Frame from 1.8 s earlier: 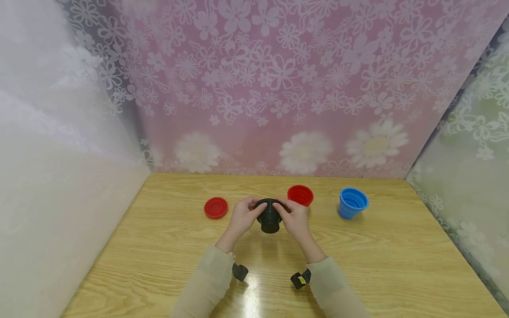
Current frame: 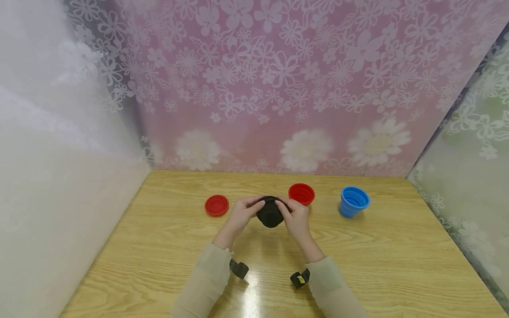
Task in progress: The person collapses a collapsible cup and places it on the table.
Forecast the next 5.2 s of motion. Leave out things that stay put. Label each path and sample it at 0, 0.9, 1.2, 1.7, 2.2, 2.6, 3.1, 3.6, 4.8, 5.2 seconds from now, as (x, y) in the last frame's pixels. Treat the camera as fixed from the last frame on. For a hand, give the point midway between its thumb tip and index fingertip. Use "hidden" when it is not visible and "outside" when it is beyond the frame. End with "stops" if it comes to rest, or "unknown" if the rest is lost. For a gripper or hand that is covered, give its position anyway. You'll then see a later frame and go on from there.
black collapsible cup: (270, 212) (271, 209) (272, 209) (270, 211) (272, 211) (272, 212) (270, 207) (274, 203) stops

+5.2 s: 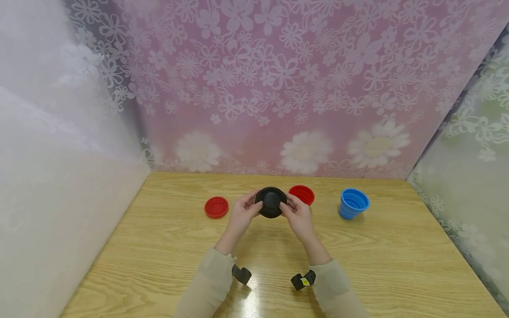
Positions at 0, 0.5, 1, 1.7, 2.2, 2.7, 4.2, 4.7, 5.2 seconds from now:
black collapsible cup: (271, 202) (271, 202) (276, 210) (277, 209) (268, 200) (270, 200) (273, 213) stops
left hand: (267, 196) (267, 196) (271, 200) (272, 202) (264, 202) (264, 197) (275, 204) stops

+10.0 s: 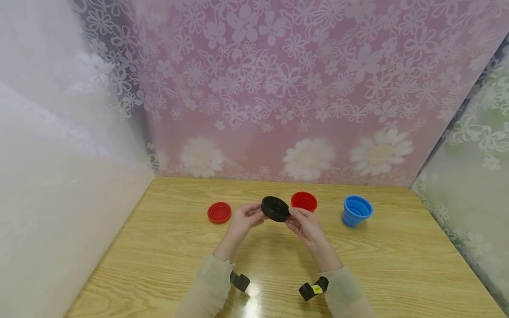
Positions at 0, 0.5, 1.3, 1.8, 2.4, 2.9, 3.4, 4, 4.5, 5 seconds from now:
black collapsible cup: (275, 209) (274, 208) (260, 210) (255, 212) stops
left hand: (270, 207) (266, 205) (255, 207) (251, 211) (250, 212) (251, 213) (251, 212) (265, 213) (279, 212) (290, 203)
right hand: (293, 210) (291, 208) (277, 209) (271, 210) (271, 212) (271, 211) (271, 212) (286, 216) (306, 218) (324, 207)

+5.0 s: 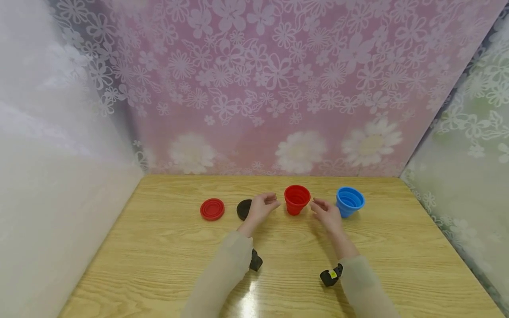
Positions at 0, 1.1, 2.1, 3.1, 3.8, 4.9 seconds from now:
red collapsible cup: (297, 200) (295, 201) (266, 212) (265, 228) (269, 221) (269, 221)
left hand: (283, 198) (293, 201) (258, 207) (259, 211) (266, 209) (270, 208)
right hand: (317, 200) (310, 200) (282, 209) (281, 212) (285, 212) (281, 209)

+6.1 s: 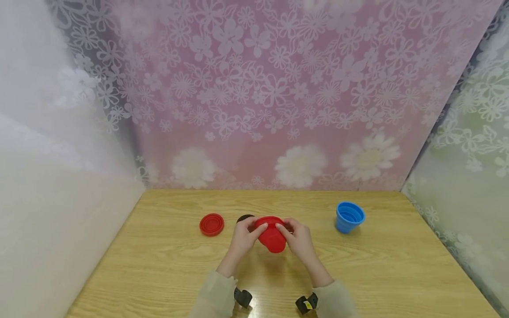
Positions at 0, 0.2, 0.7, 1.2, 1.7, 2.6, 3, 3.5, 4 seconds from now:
red collapsible cup: (272, 234) (274, 230) (270, 226) (266, 221) (272, 218) (269, 225) (269, 232) (269, 225) (264, 212)
left hand: (272, 223) (270, 221) (267, 217) (263, 212) (265, 216) (266, 215) (269, 221) (264, 218) (257, 212)
right hand: (282, 223) (284, 220) (283, 217) (282, 217) (287, 214) (282, 216) (278, 220) (284, 212) (283, 211)

